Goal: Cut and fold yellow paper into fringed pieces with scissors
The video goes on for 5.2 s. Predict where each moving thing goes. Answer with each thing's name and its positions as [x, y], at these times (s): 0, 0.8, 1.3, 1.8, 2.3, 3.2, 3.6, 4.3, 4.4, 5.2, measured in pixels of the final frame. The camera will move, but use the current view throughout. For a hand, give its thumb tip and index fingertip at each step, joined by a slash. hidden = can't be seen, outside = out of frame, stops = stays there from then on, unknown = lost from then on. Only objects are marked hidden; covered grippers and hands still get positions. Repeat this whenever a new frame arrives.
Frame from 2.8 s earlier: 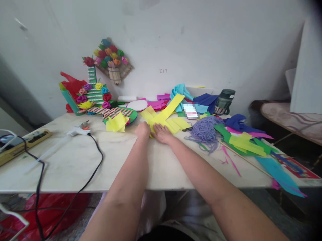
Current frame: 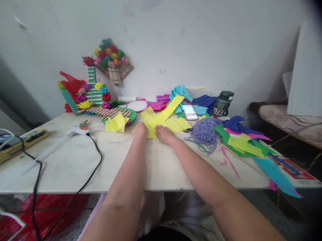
left hand: [145, 126]/[144, 127] [144, 126]/[143, 125] [149, 122]/[148, 120] [149, 126]/[148, 121] [150, 129]/[150, 122] [152, 132]/[157, 127] [152, 131]/[157, 131] [154, 127]/[156, 127] [154, 128]/[156, 127] [156, 129]/[157, 126]
right hand: [156, 132]/[155, 128] [153, 133]/[150, 130] [155, 134]/[151, 129] [153, 133]/[149, 129] [156, 135]/[153, 121] [157, 132]/[159, 116] [157, 131]/[159, 117] [159, 134]/[160, 115] [159, 134]/[159, 116] [164, 126]/[164, 116]

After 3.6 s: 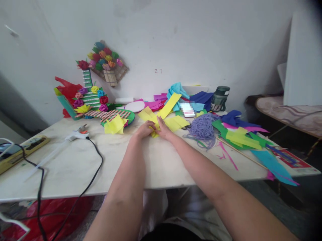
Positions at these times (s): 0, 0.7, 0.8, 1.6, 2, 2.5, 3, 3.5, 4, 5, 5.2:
left hand: [151, 131]/[156, 130] [152, 127]/[155, 126] [152, 128]/[155, 126] [154, 128]/[156, 125] [155, 128]/[155, 127] [153, 127]/[142, 124] [146, 125]/[139, 125] [151, 126]/[144, 128] [154, 128]/[149, 126] [150, 123]/[150, 124] [150, 122]/[150, 122]
right hand: [155, 130]/[157, 117] [158, 133]/[157, 115] [158, 133]/[157, 115] [162, 125]/[161, 116] [158, 130]/[155, 124] [154, 132]/[155, 126] unknown

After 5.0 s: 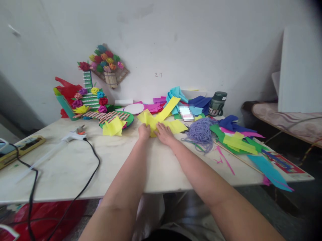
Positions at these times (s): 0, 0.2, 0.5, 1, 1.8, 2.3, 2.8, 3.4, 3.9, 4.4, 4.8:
black-handled scissors: [185, 131] [185, 131] [185, 131] [185, 131] [185, 131] [185, 131] [185, 131] [180, 126] [180, 126] [179, 125] [178, 119]
left hand: [149, 126]/[149, 127] [149, 124]/[149, 124] [149, 123]/[149, 123] [150, 123]/[150, 121] [154, 122]/[154, 120] [156, 121]/[155, 121] [152, 121]/[151, 121] stops
right hand: [155, 131]/[156, 124] [162, 123]/[161, 127] [154, 129]/[159, 140] [156, 123]/[155, 123] [159, 123]/[162, 121] [159, 124]/[162, 122] [165, 121]/[164, 122] [184, 127]/[186, 124] [183, 128]/[183, 125] [183, 126]/[183, 123] [178, 121]/[180, 117]

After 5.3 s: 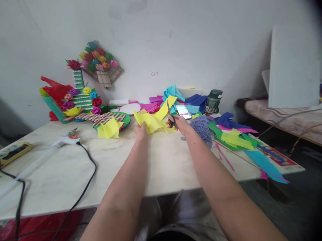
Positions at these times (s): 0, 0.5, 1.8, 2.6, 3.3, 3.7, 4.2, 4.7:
yellow crepe paper sheet: [152, 123] [148, 123] [144, 121] stops
black-handled scissors: [171, 116] [170, 130] [160, 130] [159, 129] [158, 129] stops
right hand: [169, 116]/[169, 120] [171, 131]/[170, 135] [159, 129]/[160, 134] [157, 127]/[159, 134] [156, 128]/[158, 133] [156, 131]/[159, 133] [157, 127]/[157, 133] [155, 127]/[156, 133]

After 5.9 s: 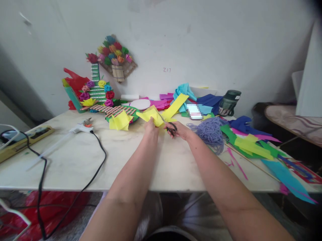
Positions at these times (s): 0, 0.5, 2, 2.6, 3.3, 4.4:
right hand: [165, 123]/[165, 129] [163, 123]/[164, 128] [163, 122]/[165, 128] [161, 124]/[165, 129] [164, 122]/[167, 128] [163, 129]/[164, 121]

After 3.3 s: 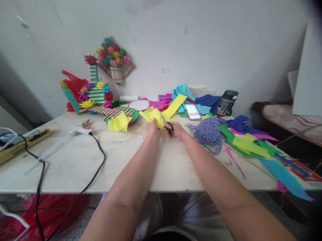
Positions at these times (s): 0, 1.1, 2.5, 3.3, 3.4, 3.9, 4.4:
yellow crepe paper sheet: [154, 117] [154, 118] [153, 116] [155, 114] [155, 114] [165, 119] [170, 128]
black-handled scissors: [166, 124] [167, 129] [165, 125] [171, 124] [172, 123] [187, 110] [181, 114]
left hand: [155, 118]/[155, 118] [151, 118]/[151, 118] [153, 113]/[152, 113] [157, 111]/[156, 111] [156, 111]/[155, 110] [165, 117]/[165, 117] [172, 126]/[171, 123]
right hand: [163, 123]/[166, 128] [162, 129]/[163, 121] [163, 125]/[165, 130] [173, 123]/[169, 130] [174, 122]/[170, 130] [181, 116]/[182, 112] [176, 122]/[178, 114]

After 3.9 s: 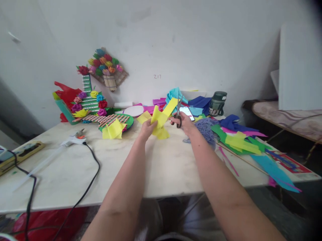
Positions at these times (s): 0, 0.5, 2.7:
yellow crepe paper sheet: [159, 123] [163, 132] [163, 129]
black-handled scissors: [178, 113] [173, 117] [174, 114]
left hand: [159, 122]/[158, 121] [165, 130]/[164, 127] [153, 121]/[152, 121]
right hand: [173, 119]/[174, 115] [169, 125]/[170, 118] [170, 119]/[173, 115]

